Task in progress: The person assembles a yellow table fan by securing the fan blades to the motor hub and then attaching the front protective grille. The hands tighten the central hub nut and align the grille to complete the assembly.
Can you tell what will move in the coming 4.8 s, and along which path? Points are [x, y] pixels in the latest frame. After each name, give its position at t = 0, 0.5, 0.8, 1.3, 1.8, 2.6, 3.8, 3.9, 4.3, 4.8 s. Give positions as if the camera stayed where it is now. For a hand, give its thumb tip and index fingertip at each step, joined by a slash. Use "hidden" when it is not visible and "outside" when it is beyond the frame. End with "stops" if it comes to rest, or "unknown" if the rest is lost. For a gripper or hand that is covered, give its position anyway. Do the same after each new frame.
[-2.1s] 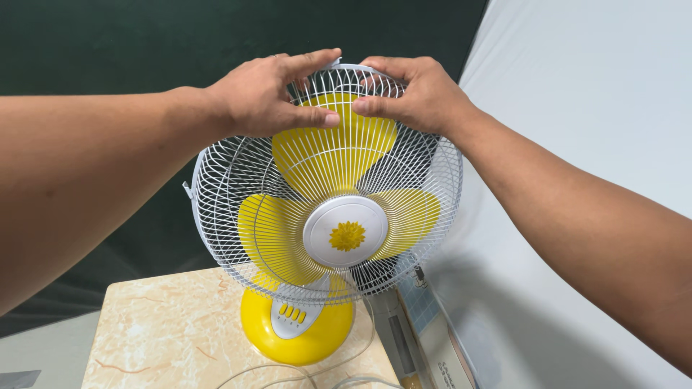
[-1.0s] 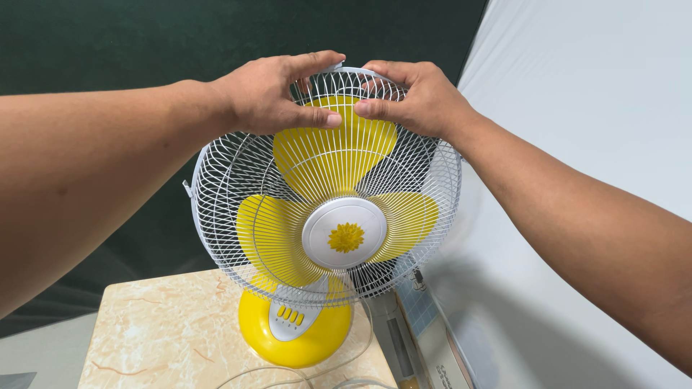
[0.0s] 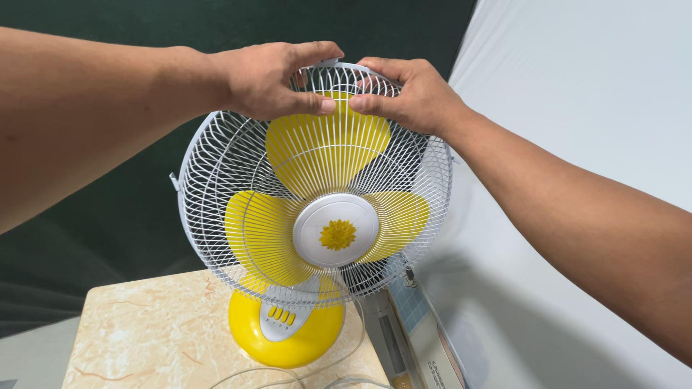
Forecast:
left hand: [334, 112]/[333, 51] [328, 128]/[331, 47] [330, 130]/[337, 50] [329, 127]/[332, 66] [329, 113]/[303, 53] [321, 107]/[280, 66] [322, 131]/[274, 65] [315, 129]/[260, 56] [273, 135]/[212, 112] [278, 135]/[221, 117]
right hand: [352, 107]/[350, 77] [355, 107]/[352, 77] [356, 106]/[352, 75] [353, 109]/[348, 75] [357, 97]/[353, 70] [350, 101]/[348, 69] [373, 92]/[377, 74] [372, 94]/[376, 76] [375, 95]/[376, 74] [378, 95]/[379, 78]

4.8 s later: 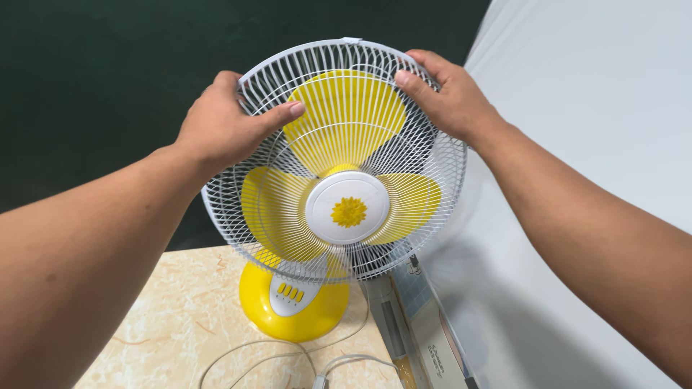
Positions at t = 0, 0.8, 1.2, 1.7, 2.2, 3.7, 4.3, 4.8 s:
left hand: [297, 112]/[240, 90] [309, 118]/[249, 94] [314, 118]/[258, 88] [311, 121]/[259, 86] [311, 124]/[259, 89] [303, 123]/[252, 86] [300, 123]/[252, 89] [298, 123]/[247, 83]
right hand: [399, 77]/[401, 60] [315, 69]/[323, 41] [332, 55]/[330, 51] [326, 53]/[331, 54] [321, 60]/[331, 57] [316, 58]/[324, 54] stops

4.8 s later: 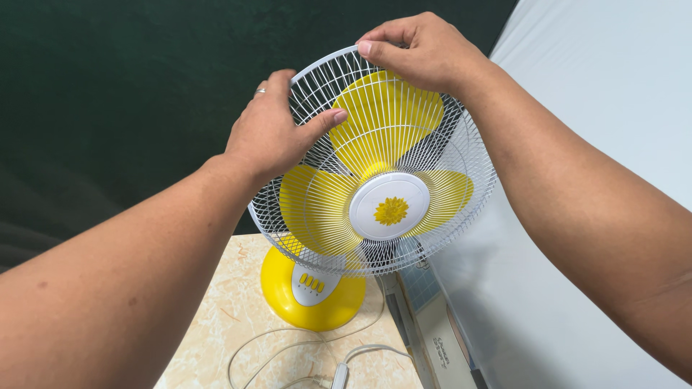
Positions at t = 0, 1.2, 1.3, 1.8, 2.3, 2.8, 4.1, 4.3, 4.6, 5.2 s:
left hand: [342, 117]/[290, 75] [285, 141]/[248, 145] [283, 144]/[248, 148] [282, 149]/[250, 149] stops
right hand: [361, 52]/[366, 46] [355, 49]/[360, 45] [355, 49]/[361, 45] [356, 48]/[360, 44] [353, 51]/[359, 46] [351, 51]/[357, 43] [327, 91]/[336, 52] [329, 92]/[337, 53] [330, 92]/[337, 55] [321, 91]/[328, 58]

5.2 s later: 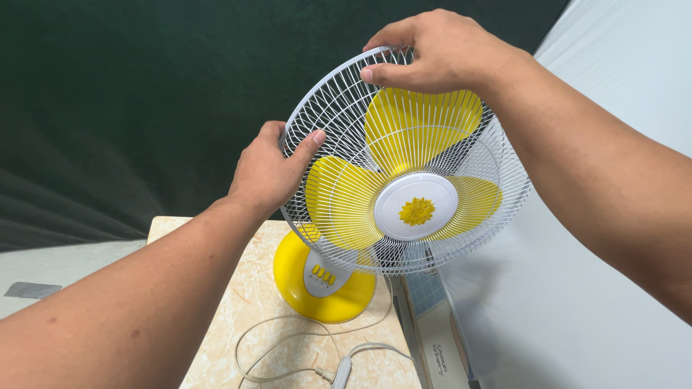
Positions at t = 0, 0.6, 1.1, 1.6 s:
left hand: [321, 135]/[289, 134] [319, 136]/[267, 132] [327, 158]/[278, 136] [327, 159]/[282, 138]
right hand: [368, 80]/[377, 48] [349, 87]/[358, 54] [355, 115]/[346, 55] [352, 114]/[347, 55]

